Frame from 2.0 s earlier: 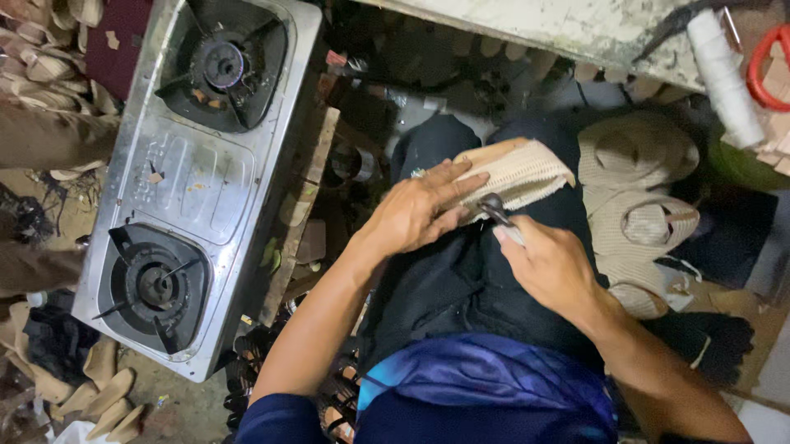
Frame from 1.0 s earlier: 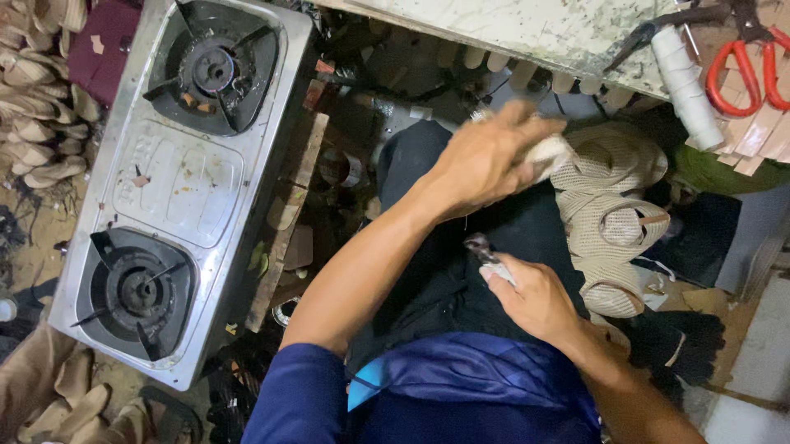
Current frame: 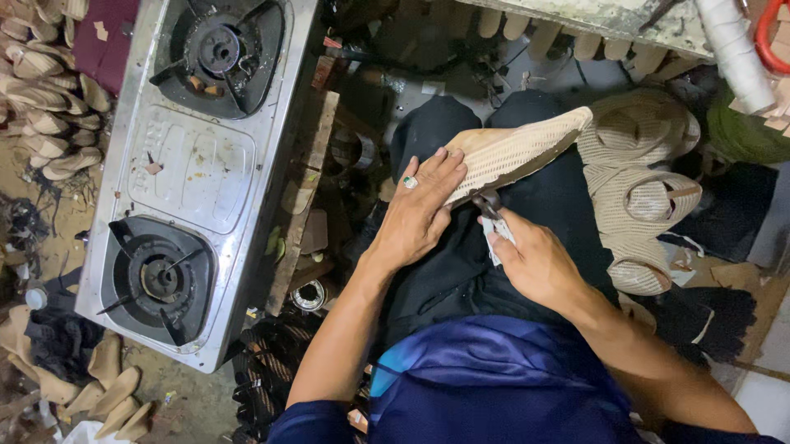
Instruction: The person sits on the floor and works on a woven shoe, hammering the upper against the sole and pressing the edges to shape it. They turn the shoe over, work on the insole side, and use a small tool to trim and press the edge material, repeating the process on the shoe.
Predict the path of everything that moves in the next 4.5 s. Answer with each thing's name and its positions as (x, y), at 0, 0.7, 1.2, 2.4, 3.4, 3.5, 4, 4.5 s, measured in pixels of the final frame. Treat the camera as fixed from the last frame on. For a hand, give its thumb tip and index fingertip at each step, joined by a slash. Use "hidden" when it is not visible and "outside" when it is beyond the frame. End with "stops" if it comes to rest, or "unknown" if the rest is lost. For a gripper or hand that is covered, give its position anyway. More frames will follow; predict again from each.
metal lasting pliers with white handles: (492, 218) (487, 222) (606, 81) (507, 205) (534, 203) (536, 199) (535, 213) (541, 201)
left hand: (440, 211)/(465, 167) (443, 218)/(469, 176) (452, 208)/(471, 161) (468, 199)/(485, 164) (489, 194)/(508, 149) stops
right hand: (495, 238)/(486, 218) (485, 234)/(475, 209) (604, 108)/(605, 90) (507, 226)/(505, 195) (531, 220)/(525, 199) (534, 222)/(529, 189) (535, 225)/(522, 209) (541, 219)/(538, 182)

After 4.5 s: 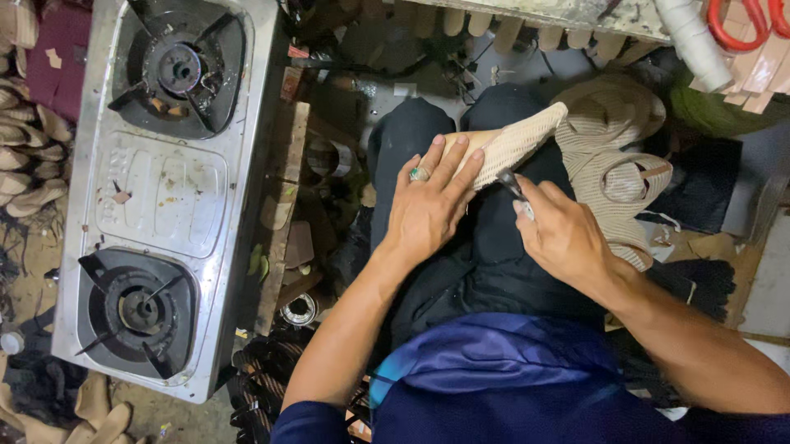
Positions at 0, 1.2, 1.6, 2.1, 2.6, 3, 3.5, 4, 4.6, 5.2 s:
beige woven shoe on a last: (491, 150) (505, 149) (509, 139) (507, 137) (503, 139) (478, 150) (472, 157) (487, 226) (512, 238) (509, 246)
metal lasting pliers with white handles: (518, 196) (542, 185) (554, 174) (543, 164) (540, 155) (539, 156) (488, 200) (540, 216) (543, 218) (554, 219)
left hand: (469, 195)/(480, 151) (491, 180)/(504, 128) (498, 162)/(502, 109) (493, 162)/(499, 105) (481, 166)/(480, 114) (420, 194)/(423, 158) (416, 200)/(421, 165) (472, 209)/(458, 143) (500, 209)/(512, 145) (506, 185)/(521, 178)
right hand: (520, 213)/(513, 177) (546, 208)/(538, 173) (554, 190)/(553, 161) (539, 180)/(550, 173) (538, 170)/(551, 172) (536, 174)/(546, 177) (493, 215)/(503, 210) (536, 226)/(523, 230) (550, 237)/(535, 221) (565, 247)/(557, 215)

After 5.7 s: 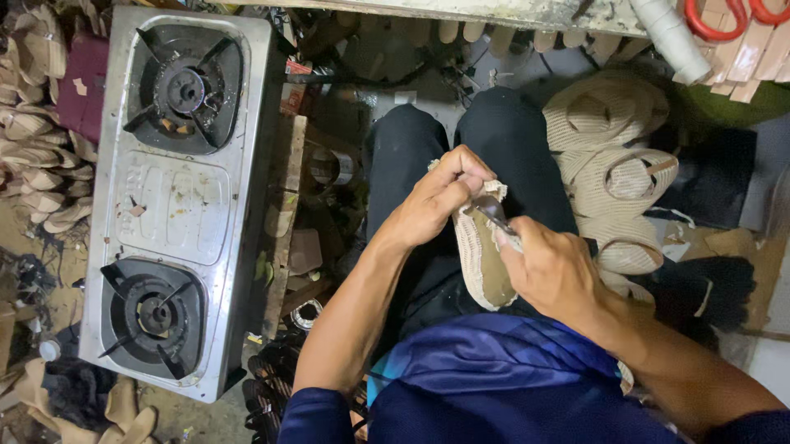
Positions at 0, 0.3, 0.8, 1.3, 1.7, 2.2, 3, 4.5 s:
beige woven shoe on a last: (483, 244) (479, 245) (497, 235) (499, 239) (506, 238) (499, 239) (509, 243) (515, 253)
metal lasting pliers with white handles: (501, 223) (641, 302) (530, 208) (526, 212) (546, 208) (529, 211) (546, 220) (550, 235)
left hand: (474, 183)/(486, 183) (462, 177)/(473, 179) (497, 217)/(495, 136) (503, 204)/(510, 144) (512, 203)/(516, 140) (502, 195)/(513, 154) (506, 207)/(519, 165) (508, 226)/(528, 175)
right hand: (501, 238)/(511, 233) (545, 258)/(540, 235) (532, 233)/(523, 200) (536, 234)/(532, 187) (549, 232)/(542, 188) (539, 233)/(536, 183) (545, 248)/(543, 197) (552, 264)/(546, 215)

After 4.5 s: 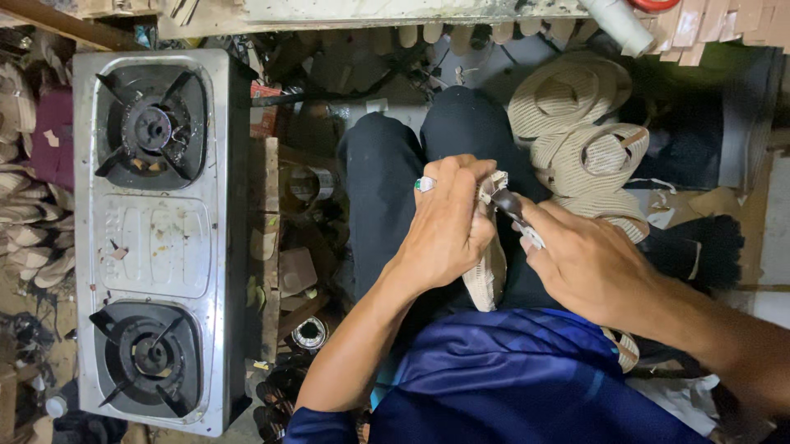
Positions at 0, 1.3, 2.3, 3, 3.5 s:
metal lasting pliers with white handles: (518, 220) (493, 213) (513, 214) (519, 210) (518, 221)
left hand: (476, 217)/(487, 164) (445, 171)/(466, 155) (481, 234)/(482, 150) (486, 223)/(486, 158) (464, 216)/(480, 171)
right hand: (524, 248)/(511, 200) (503, 239)/(508, 226) (535, 248)/(515, 189) (531, 234)/(519, 192) (529, 246)/(520, 206)

